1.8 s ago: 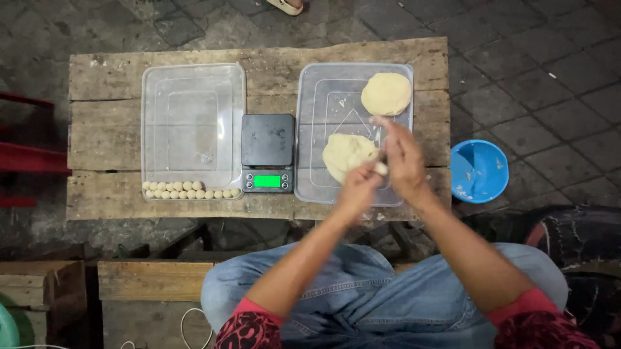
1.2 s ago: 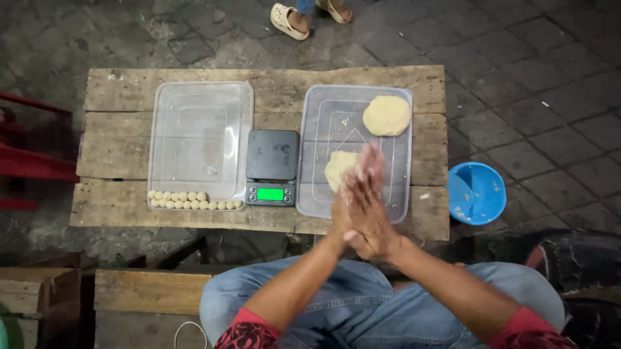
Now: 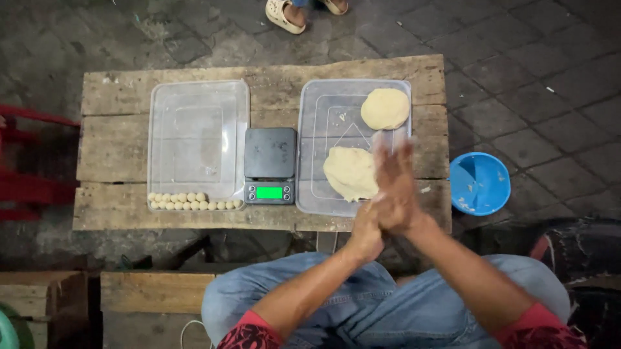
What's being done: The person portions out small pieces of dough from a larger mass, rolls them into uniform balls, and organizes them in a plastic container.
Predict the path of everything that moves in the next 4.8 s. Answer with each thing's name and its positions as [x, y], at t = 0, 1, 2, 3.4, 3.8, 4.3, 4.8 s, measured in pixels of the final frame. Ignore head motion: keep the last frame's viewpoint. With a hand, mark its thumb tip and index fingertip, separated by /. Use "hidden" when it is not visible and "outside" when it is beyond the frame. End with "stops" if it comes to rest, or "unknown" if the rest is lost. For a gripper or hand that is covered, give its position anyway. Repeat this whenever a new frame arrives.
small dough ball: hidden [349, 170] [210, 189] [202, 194] stops
small dough ball: hidden hidden hidden [376, 158] [375, 158] [377, 164] [390, 161]
left hand: [391, 214]/[398, 197] [364, 170]/[363, 158] [204, 195]/[213, 181] [358, 179]/[362, 153] [360, 182]/[355, 150] [361, 180]/[359, 151] [358, 189]/[356, 148]
right hand: [369, 201]/[370, 152] [377, 172]/[384, 133] [381, 171]/[384, 150] [374, 169]/[380, 156] [376, 168]/[383, 155] [380, 168]/[384, 160] [401, 165]/[399, 152]

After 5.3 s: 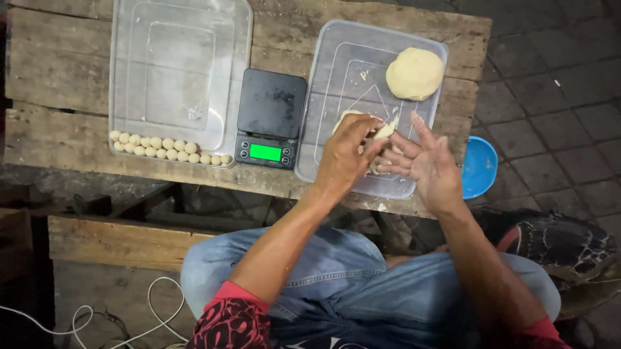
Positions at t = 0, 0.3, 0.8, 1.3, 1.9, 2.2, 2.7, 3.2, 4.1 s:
small dough ball: [386, 130] [325, 99] [266, 84] [270, 89] [271, 90] [298, 87] [384, 131] [402, 137] [399, 139]
left hand: [388, 141]/[384, 124] [325, 105]/[316, 94] [270, 102]/[262, 90] [269, 103]/[261, 95] [277, 102]/[267, 90] [298, 94]/[293, 89] [381, 137]/[378, 126] [393, 145]/[397, 137] [394, 145]/[391, 133]
right hand: [449, 140]/[413, 114] [418, 139]/[420, 114] [410, 138]/[411, 119] [404, 142]/[405, 125] [400, 155]/[405, 141] [391, 157]/[402, 139] [397, 155]/[403, 145] [411, 140]/[405, 138] [401, 145]/[408, 136]

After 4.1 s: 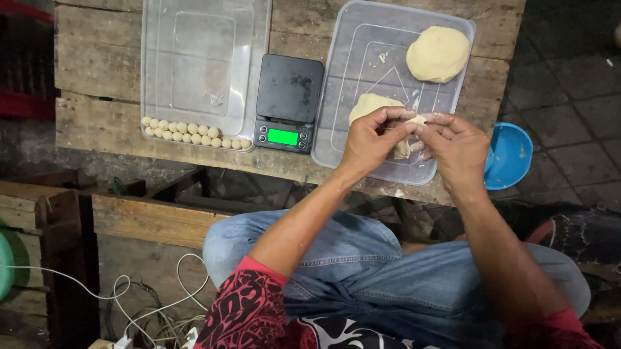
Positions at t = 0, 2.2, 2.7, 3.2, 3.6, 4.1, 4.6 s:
small dough ball: [417, 121] hidden hidden hidden hidden hidden [350, 113]
left hand: [411, 127]/[409, 115] [392, 123]/[434, 105] [426, 151]/[440, 154] [420, 179]/[422, 135] [396, 182]/[397, 142] [386, 136]/[387, 146] [363, 108]/[366, 98]
right hand: [420, 127]/[428, 118] [384, 210]/[400, 140] [395, 194]/[410, 148] [399, 186]/[411, 124] [399, 176]/[409, 118] [394, 158]/[404, 130] outside

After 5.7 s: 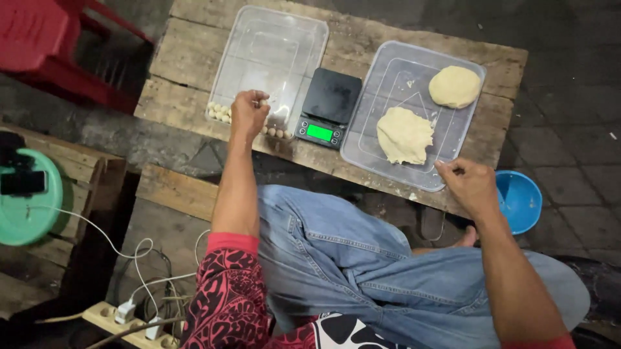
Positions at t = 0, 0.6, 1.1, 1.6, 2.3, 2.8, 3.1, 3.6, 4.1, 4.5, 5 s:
small dough ball: [262, 103] [260, 110] hidden hidden [268, 119] stops
small dough ball: hidden hidden hidden hidden hidden [419, 141] [418, 146] [427, 139] [410, 120] [410, 121] [353, 91]
left hand: [266, 108]/[266, 98] [263, 113]/[260, 103] [269, 123]/[275, 121] [284, 122]/[288, 101] [386, 139]/[392, 115] [398, 158]/[416, 129] [402, 149]/[416, 127] [407, 157]/[415, 123] [416, 127]/[412, 113] [406, 125]/[405, 116] [352, 94]/[350, 90]
right hand: [438, 166]/[446, 172] [437, 183]/[446, 187] [433, 174]/[440, 173] [438, 178]/[449, 168] [405, 155]/[420, 137] [414, 146]/[421, 136] [415, 148]/[419, 141] [428, 138]/[436, 129] [447, 125]/[440, 115] [431, 122]/[449, 106] [438, 126]/[449, 113]

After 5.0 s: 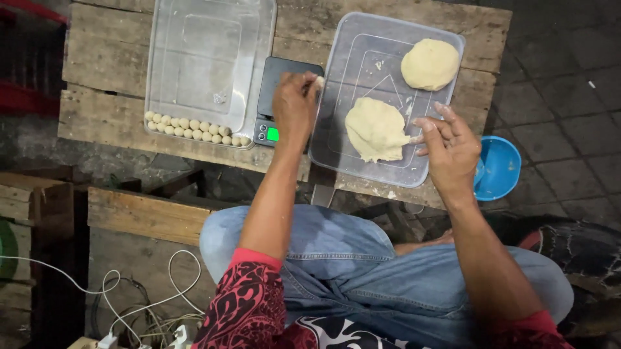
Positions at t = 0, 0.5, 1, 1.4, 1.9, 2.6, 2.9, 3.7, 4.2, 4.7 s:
small dough ball: [319, 82] [301, 92] [308, 92] [392, 113] [411, 129] [397, 123] [409, 124] hidden hidden hidden
left hand: [319, 86]/[316, 81] [282, 87]/[282, 76] [310, 95]/[304, 92] [387, 116]/[378, 102] [404, 125]/[405, 128] [395, 122]/[400, 126] [401, 121]/[407, 126] [400, 157]/[407, 152] [406, 177]/[414, 167] [401, 148]/[410, 149]
right hand: [427, 123]/[439, 104] [429, 123]/[435, 106] [419, 126]/[424, 112] [396, 137]/[407, 121] [410, 135]/[421, 123] [390, 137]/[401, 127] [409, 130]/[417, 123] [386, 197]/[398, 140] [411, 170]/[430, 119] [395, 173]/[415, 126]

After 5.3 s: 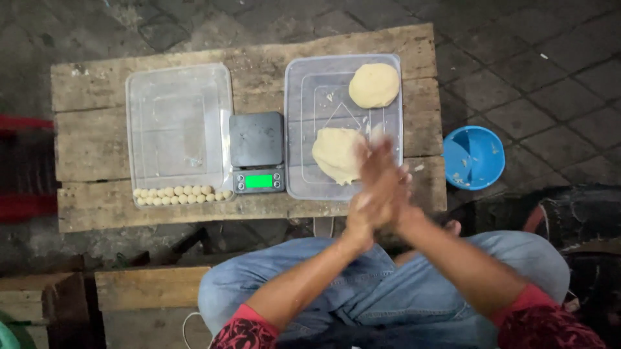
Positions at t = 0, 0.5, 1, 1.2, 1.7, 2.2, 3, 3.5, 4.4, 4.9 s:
small dough ball: hidden hidden hidden hidden hidden [278, 151] [209, 188] [211, 189] stops
left hand: [370, 216]/[363, 176] [373, 193]/[381, 171] [341, 152]/[360, 135] [377, 180]/[388, 175] [356, 205]/[348, 149] [294, 155]/[292, 143] [204, 194]/[214, 182] [220, 178]/[216, 163] [356, 174]/[361, 146] [356, 171]/[358, 144]
right hand: [358, 196]/[357, 143] [363, 192]/[365, 140] [338, 216]/[335, 176] [367, 185]/[368, 140] [349, 193]/[349, 148] [360, 158]/[371, 118] [355, 153]/[358, 125] [374, 140]/[372, 132] [360, 161]/[367, 150] [378, 157]/[379, 142]

